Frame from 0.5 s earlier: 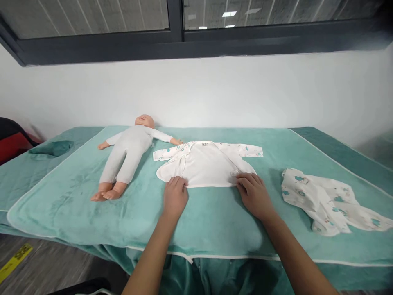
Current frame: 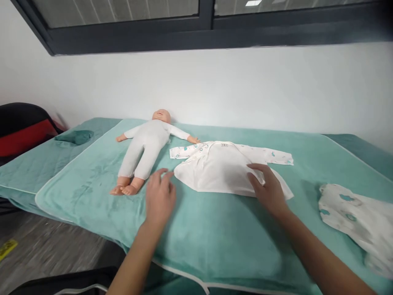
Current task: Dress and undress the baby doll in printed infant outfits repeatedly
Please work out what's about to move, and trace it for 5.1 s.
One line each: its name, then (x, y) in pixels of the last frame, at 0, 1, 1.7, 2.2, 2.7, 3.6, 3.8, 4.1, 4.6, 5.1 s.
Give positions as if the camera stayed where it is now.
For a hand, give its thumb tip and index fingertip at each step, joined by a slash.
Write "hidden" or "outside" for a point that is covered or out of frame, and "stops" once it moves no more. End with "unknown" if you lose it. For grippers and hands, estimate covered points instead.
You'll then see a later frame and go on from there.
baby doll: (149, 143) (149, 131) (245, 156) (236, 154) (236, 159) (235, 161) (235, 161) (237, 162) (240, 167) (244, 161)
printed baby shirt: (228, 168) (228, 168) (228, 168) (228, 168) (228, 168) (214, 169) stops
left hand: (169, 184)/(174, 174) (150, 162)/(142, 158) (256, 209)/(241, 198) (252, 201)/(239, 190) (208, 164)/(211, 156) (193, 148)/(196, 150) (191, 148)/(193, 147) (187, 144)/(187, 146) (202, 146)/(201, 148) (199, 145)/(197, 146)
right hand: (250, 174)/(250, 167) (158, 109)/(165, 116) (245, 124)/(239, 123) (235, 135)/(233, 128) (216, 134)/(214, 130) (200, 144)/(205, 145) (200, 143)/(208, 145) (202, 147)/(210, 146) (204, 147)/(209, 144) (261, 144)/(260, 149)

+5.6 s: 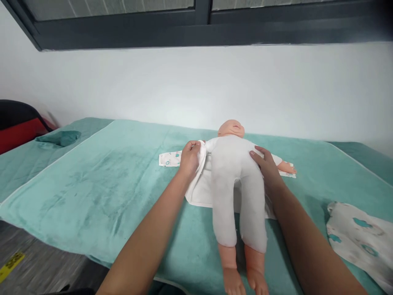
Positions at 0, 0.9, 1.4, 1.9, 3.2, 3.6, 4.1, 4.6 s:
baby doll: (236, 166) (231, 174) (230, 171) (215, 173) (220, 174) (220, 180) stops
printed baby shirt: (206, 176) (217, 183) (217, 176) (247, 183) (257, 176) (223, 170) stops
left hand: (200, 143)/(200, 146) (233, 149)/(235, 151) (224, 158)/(228, 158) (242, 148)/(249, 145) (248, 147)/(250, 147) (204, 145)/(206, 143) (194, 193)/(198, 195) (165, 164)/(165, 156)
right hand: (250, 152)/(255, 148) (241, 161)/(240, 150) (238, 162)/(238, 148) (244, 165)/(238, 162) (262, 158)/(253, 144) (258, 174)/(241, 162) (251, 165)/(246, 162) (256, 173)/(254, 172)

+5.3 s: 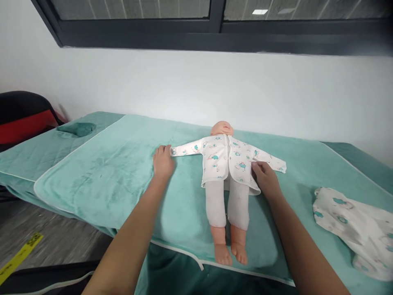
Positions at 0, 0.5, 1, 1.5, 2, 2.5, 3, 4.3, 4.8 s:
baby doll: (226, 166) (226, 166) (226, 166) (226, 166) (226, 165) (225, 155) (221, 156) stops
printed baby shirt: (227, 159) (228, 159) (228, 159) (232, 159) (234, 157) (233, 145) (236, 149) stops
printed baby pants: (356, 225) (356, 225) (356, 225) (356, 225) (356, 225) (356, 225) (356, 225) (253, 187) (263, 196)
left hand: (168, 157)/(172, 148) (204, 188)/(203, 182) (197, 176)/(195, 178) (201, 179)/(200, 174) (210, 169)/(207, 159) (211, 155)/(208, 145) (209, 171)/(206, 160) (218, 222)/(234, 208) (224, 226)/(226, 215)
right hand: (252, 164)/(251, 167) (250, 178)/(249, 174) (245, 188)/(250, 181) (256, 183)/(254, 188) (248, 168)/(247, 165) (246, 157)/(241, 148) (257, 188)/(257, 176) (311, 204)/(282, 182) (312, 224)/(311, 213)

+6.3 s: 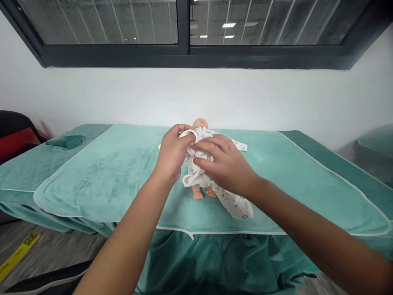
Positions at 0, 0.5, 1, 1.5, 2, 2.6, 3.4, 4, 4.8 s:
printed baby pants: (212, 176) (204, 158) (207, 157) (201, 157) (204, 162) (203, 169) (202, 173) (203, 165) (206, 156)
left hand: (195, 138)/(193, 133) (179, 126)/(179, 118) (197, 134)/(187, 137) (193, 117)/(189, 121) (205, 130)/(202, 141) (200, 130)/(200, 134) (206, 132)/(205, 134) (206, 135)/(202, 132) (210, 139)/(211, 134)
right hand: (206, 163)/(193, 163) (210, 127)/(213, 124) (211, 127)/(214, 124) (202, 134)/(206, 132) (207, 124)/(216, 125) (197, 148)/(198, 150) (202, 151)/(199, 150) (206, 144)/(201, 149) (209, 127)/(202, 126)

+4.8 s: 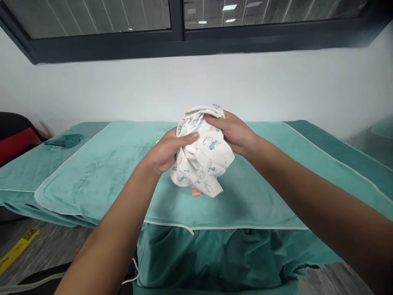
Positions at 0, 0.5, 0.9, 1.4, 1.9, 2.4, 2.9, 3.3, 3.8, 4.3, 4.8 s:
printed baby pants: (202, 152) (206, 191) (207, 189) (212, 195) (210, 199) (211, 190) (212, 174) (210, 166) (202, 163) (195, 159) (199, 160)
left hand: (203, 133)/(205, 128) (215, 174)/(217, 174) (214, 173)/(215, 173) (217, 188)/(217, 184) (218, 188)/(215, 187) (220, 171)/(217, 177) (215, 155)/(211, 159) (209, 150)/(209, 147) (195, 149)/(195, 152) (190, 147)/(193, 146) (201, 155)/(198, 144)
right hand: (201, 119)/(195, 118) (214, 179)/(207, 177) (215, 177)/(216, 177) (218, 184)/(219, 185) (218, 185)/(213, 182) (222, 175)/(220, 176) (221, 163)/(222, 166) (219, 153)/(220, 155) (211, 153)/(209, 146) (197, 142)/(201, 144) (203, 139)/(206, 141)

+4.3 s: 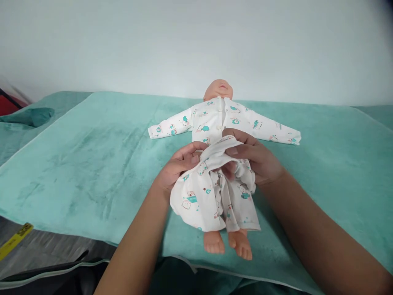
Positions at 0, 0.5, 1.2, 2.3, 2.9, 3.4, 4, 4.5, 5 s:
printed baby pants: (214, 186) (224, 195) (227, 211) (225, 209) (214, 224) (213, 197) (223, 214) (224, 209) (218, 204)
left hand: (205, 159)/(209, 151) (232, 186)/(223, 152) (210, 188)/(195, 159) outside outside (186, 249)/(166, 233) (177, 208)/(164, 189) (234, 165)/(226, 167) (229, 165)/(221, 165)
right hand: (224, 151)/(230, 154) (243, 149)/(243, 147) (229, 200)/(218, 188) (219, 170)/(211, 164) (222, 169)/(217, 165) (228, 154)/(217, 150) (229, 166)/(216, 158) (243, 145)/(234, 155) (227, 160)/(209, 151)

